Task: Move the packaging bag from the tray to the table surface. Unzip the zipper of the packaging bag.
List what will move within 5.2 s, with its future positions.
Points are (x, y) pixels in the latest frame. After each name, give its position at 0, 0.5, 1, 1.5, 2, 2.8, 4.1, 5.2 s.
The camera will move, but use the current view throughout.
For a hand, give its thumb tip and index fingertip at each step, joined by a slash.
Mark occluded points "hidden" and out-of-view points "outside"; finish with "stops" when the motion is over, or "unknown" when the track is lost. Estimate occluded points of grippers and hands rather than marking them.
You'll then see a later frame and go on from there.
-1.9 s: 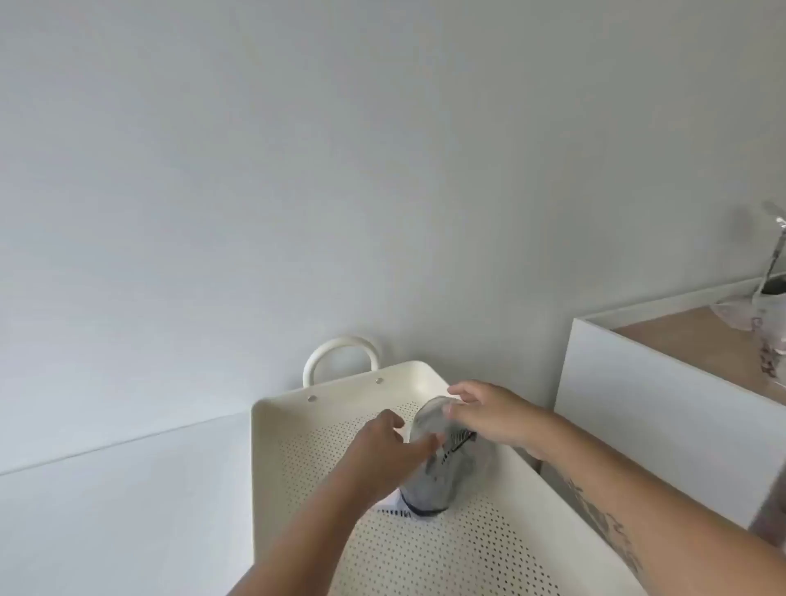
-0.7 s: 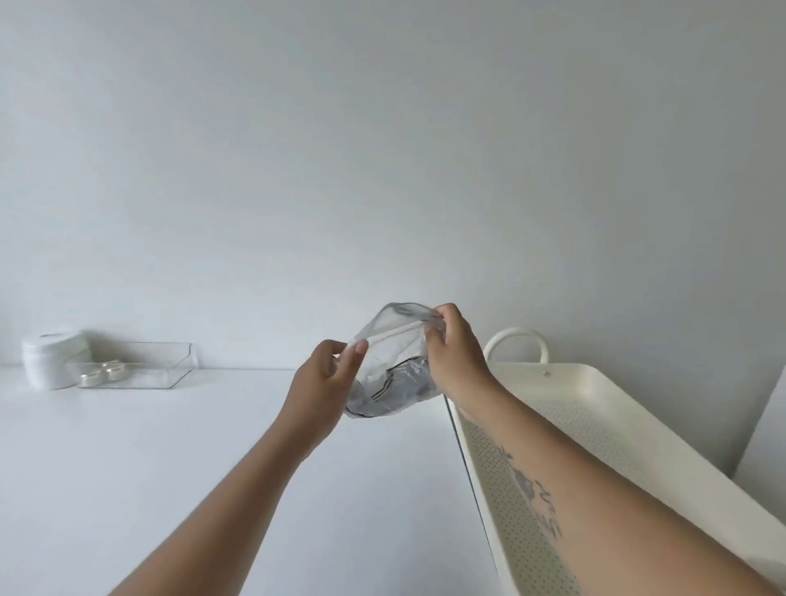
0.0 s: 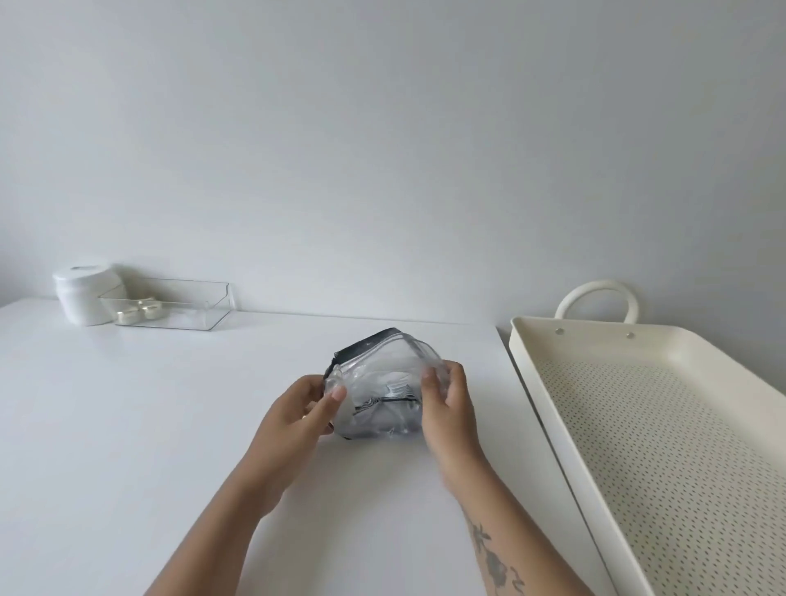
clear striped zip bag with black seal: (383, 387) (354, 387) (365, 377) (355, 376) (364, 382) (361, 381) (359, 390) (343, 388)
left hand: (342, 388)/(346, 398) (310, 378)/(307, 393) (314, 379)/(320, 387) (307, 379)/(302, 390) (301, 394)/(297, 398) (300, 371)/(295, 383) (296, 372)/(292, 384) (264, 363)/(271, 357)
right hand: (424, 370)/(424, 369) (407, 400)/(397, 371) (406, 386)/(410, 364) (407, 388)/(404, 361) (430, 389)/(431, 379) (421, 375)/(413, 371) (420, 389)/(420, 387) (395, 402)/(400, 372)

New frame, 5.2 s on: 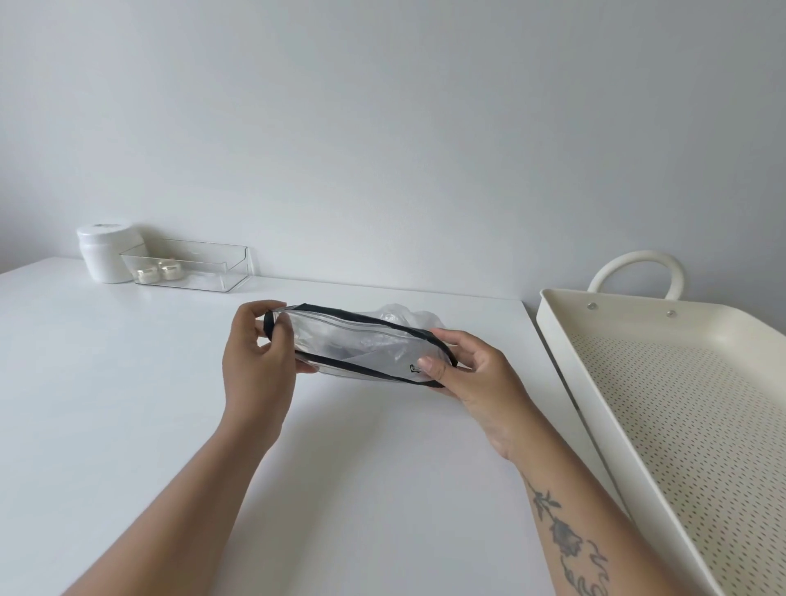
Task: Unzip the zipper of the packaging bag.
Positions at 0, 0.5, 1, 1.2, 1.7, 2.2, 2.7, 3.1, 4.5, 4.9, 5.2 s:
clear striped zip bag with black seal: (362, 344) (386, 341) (376, 330) (370, 330) (351, 325) (348, 331) (359, 336) (364, 335) (355, 342) stops
left hand: (281, 314)/(288, 307) (309, 322)/(303, 335) (284, 322)/(288, 336) (286, 329)/(281, 327) (384, 376)/(381, 338) (361, 346)/(370, 356) (340, 334)/(353, 351) (382, 352)/(383, 347) (377, 359)/(377, 366) (373, 357)/(377, 361) (369, 357)/(369, 371)
right hand: (417, 361)/(423, 332) (462, 353)/(470, 339) (475, 357)/(451, 338) (462, 353)/(445, 337) (408, 364)/(409, 345) (405, 361)/(409, 353) (412, 362)/(418, 368) (406, 371)/(408, 374) (395, 356)/(391, 359) (398, 351)/(396, 354) (393, 358)/(392, 358)

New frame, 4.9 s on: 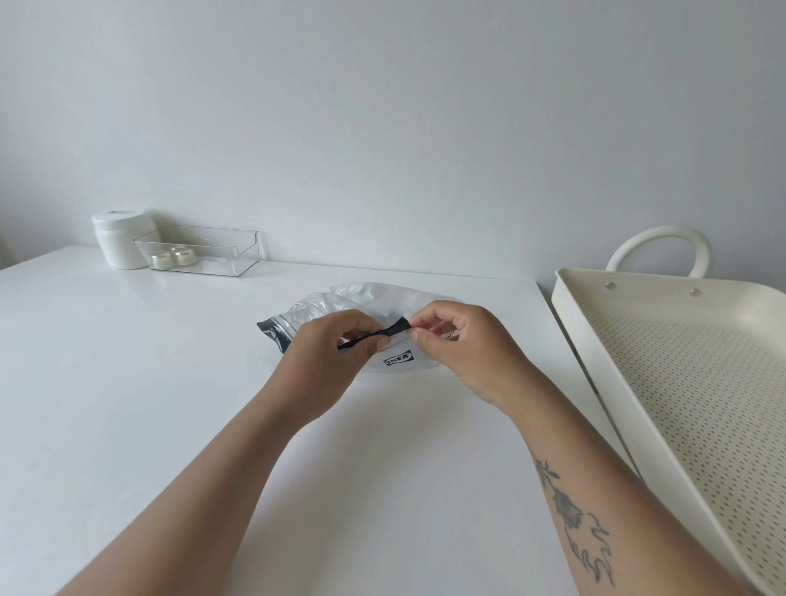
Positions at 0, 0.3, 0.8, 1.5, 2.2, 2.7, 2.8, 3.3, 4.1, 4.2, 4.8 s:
left hand: (384, 335)/(388, 339) (380, 336)/(379, 349) (387, 338)/(390, 343) (398, 348)/(395, 352) (382, 339)/(380, 343) (386, 340)/(384, 342) (387, 341)/(385, 344) (377, 333)/(377, 339) (394, 343)/(399, 347) (399, 346)/(402, 346) (393, 345)/(400, 350)
right hand: (409, 329)/(406, 332) (404, 336)/(403, 335) (404, 333)/(401, 337) (402, 343)/(399, 347) (414, 334)/(414, 341) (407, 341)/(416, 353) (413, 343)/(423, 356) (437, 331)/(443, 345) (431, 340)/(425, 344) (428, 342)/(419, 347) (429, 348)/(431, 345)

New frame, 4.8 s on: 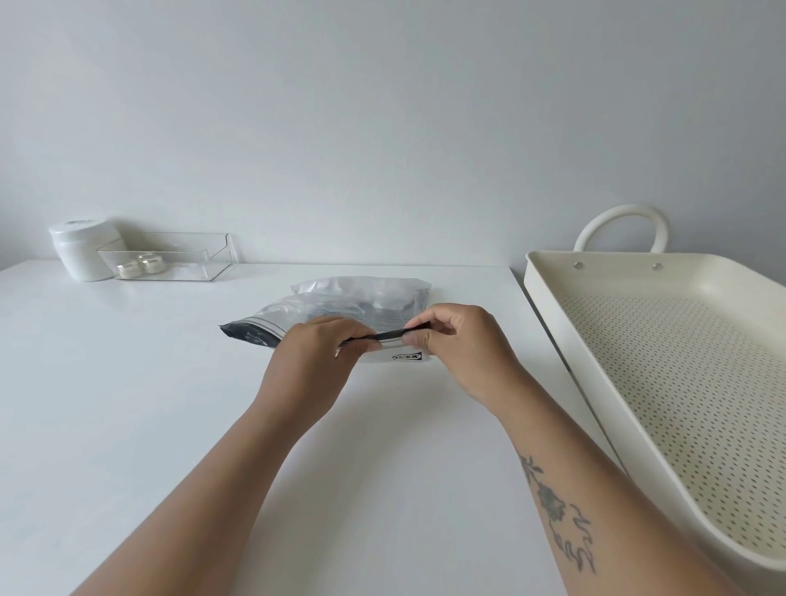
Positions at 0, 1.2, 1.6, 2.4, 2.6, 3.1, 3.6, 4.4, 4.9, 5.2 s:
clear striped zip bag with black seal: (346, 315) (342, 316) (345, 313) (354, 312) (357, 311) (368, 309) (375, 313) (384, 314) stops
left hand: (368, 337)/(376, 341) (374, 338)/(376, 344) (359, 328)/(358, 335) (373, 332)/(369, 344) (363, 329)/(359, 342) (343, 327)/(346, 334) (363, 343)/(364, 347) (370, 355)/(369, 354) (366, 352)/(369, 355) (375, 356)/(376, 349)
right hand: (404, 337)/(405, 334) (401, 333)/(402, 335) (430, 325)/(443, 337) (430, 331)/(424, 341) (437, 328)/(432, 339) (439, 323)/(442, 332) (415, 336)/(412, 345) (398, 347)/(395, 353) (397, 350)/(390, 356) (397, 348)/(387, 355)

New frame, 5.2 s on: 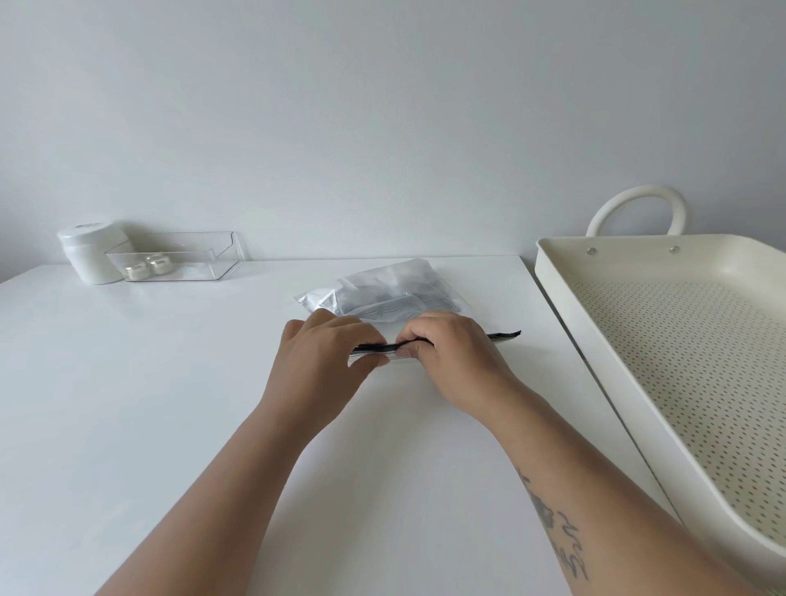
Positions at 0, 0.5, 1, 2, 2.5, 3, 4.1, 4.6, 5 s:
left hand: (383, 351)/(384, 344) (371, 343)/(373, 345) (374, 335)/(375, 337) (360, 337)/(369, 342) (373, 325)/(375, 325) (382, 338)/(374, 334) (379, 345)/(381, 344) (387, 368)/(380, 333) (364, 363)/(379, 338)
right hand: (406, 342)/(396, 350) (411, 341)/(411, 346) (404, 336)/(402, 339) (415, 308)/(413, 304) (404, 332)/(401, 323) (407, 341)/(409, 337) (395, 341)/(394, 345) (400, 347)/(389, 346) (450, 361)/(432, 364)

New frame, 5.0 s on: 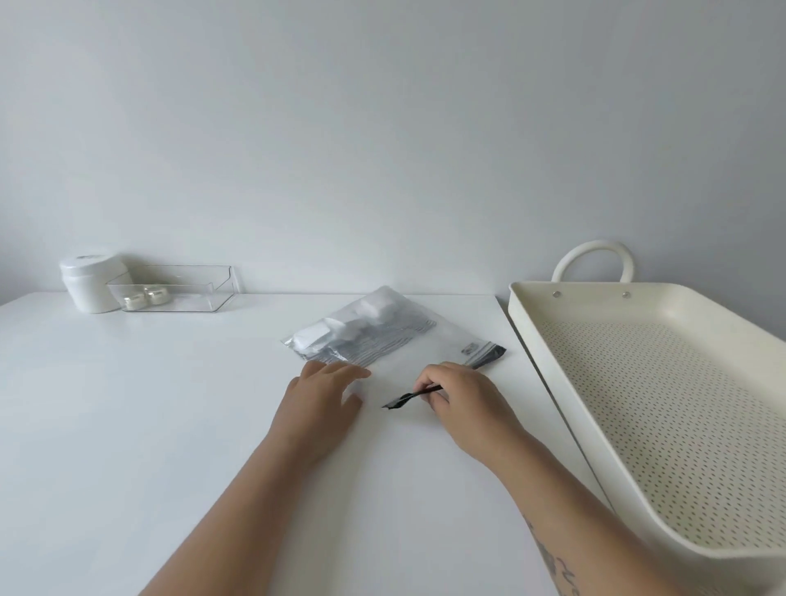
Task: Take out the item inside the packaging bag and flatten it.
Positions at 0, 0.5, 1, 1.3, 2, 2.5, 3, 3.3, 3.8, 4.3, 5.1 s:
clear striped zip bag with black seal: (393, 342) (382, 404) (392, 426) (379, 422) (373, 431) (385, 431) (378, 429) (385, 425) (384, 432) (391, 428) (397, 427)
left hand: (356, 393)/(370, 371) (421, 466)/(410, 434) (346, 402)/(339, 363) (330, 406)/(334, 372) (342, 411)/(337, 394) (315, 400)/(334, 365) (336, 407)/(332, 379) (346, 412)/(342, 384) (355, 435)/(344, 405) (357, 419)/(353, 404) (345, 412)/(329, 372)
right hand: (434, 392)/(417, 394) (481, 395)/(459, 403) (352, 376)/(342, 346) (341, 386)/(337, 363) (381, 381)/(390, 353) (325, 371)/(307, 351) (409, 367)/(411, 343) (379, 395)/(367, 358) (408, 427)/(413, 388) (422, 389)/(430, 346) (341, 367)/(327, 343)

